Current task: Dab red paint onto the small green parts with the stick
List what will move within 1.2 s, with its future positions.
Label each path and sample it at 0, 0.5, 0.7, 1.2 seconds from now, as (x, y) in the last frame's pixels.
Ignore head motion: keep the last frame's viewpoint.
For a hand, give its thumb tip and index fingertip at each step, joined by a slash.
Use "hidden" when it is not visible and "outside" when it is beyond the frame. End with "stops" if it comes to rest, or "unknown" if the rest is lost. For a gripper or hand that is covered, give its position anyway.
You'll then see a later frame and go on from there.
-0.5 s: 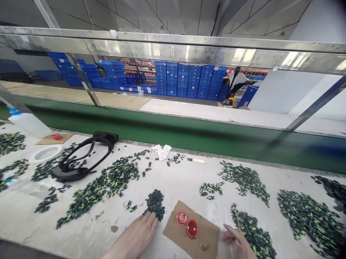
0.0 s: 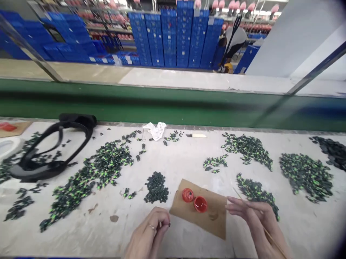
thin wooden stick: (262, 227) (238, 207) (233, 208) (232, 209)
tiny dark round piece: (169, 224) (186, 225) (189, 223) (190, 222)
left hand: (160, 220)/(165, 228) (179, 225)/(185, 230) (182, 223)/(187, 226) (184, 224)/(189, 225)
right hand: (248, 209)/(242, 206) (224, 199)/(215, 210) (216, 200)/(211, 212) (214, 200)/(210, 212)

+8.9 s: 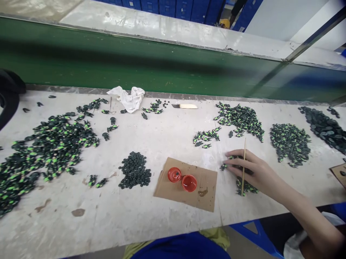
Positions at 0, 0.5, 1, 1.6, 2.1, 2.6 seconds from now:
thin wooden stick: (244, 167) (215, 150) (250, 161) (257, 191) (258, 190) (250, 192)
right hand: (232, 169)/(225, 165) (204, 148)/(200, 144) (235, 154)/(229, 153) (238, 179)/(231, 175) (253, 184)/(227, 177) (225, 191)/(221, 198)

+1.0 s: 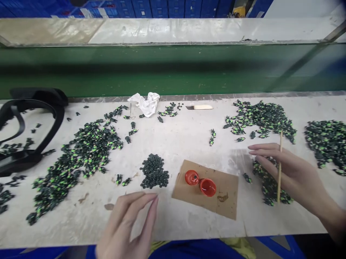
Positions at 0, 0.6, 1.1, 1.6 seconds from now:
thin wooden stick: (279, 167) (291, 203) (292, 202) (283, 205)
right hand: (259, 159)/(251, 157) (265, 187)/(255, 181) (286, 194)/(251, 184) (251, 200)/(246, 207)

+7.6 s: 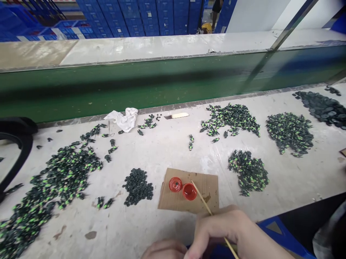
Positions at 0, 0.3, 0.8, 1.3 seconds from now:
thin wooden stick: (217, 223) (214, 220) (229, 151) (256, 180)
tiny dark round piece: hidden hidden (150, 198) (149, 208)
right hand: outside (180, 234)/(182, 241) (210, 147)/(210, 146) (239, 156)/(226, 155)

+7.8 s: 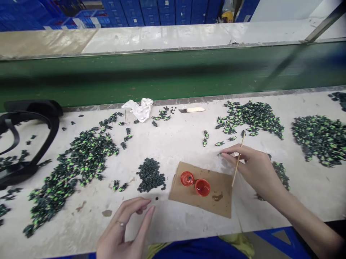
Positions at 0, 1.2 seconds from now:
thin wooden stick: (238, 158) (269, 199)
left hand: (151, 210)/(152, 208) (152, 200)/(157, 203)
right hand: (222, 152)/(221, 156) (246, 181)/(234, 177)

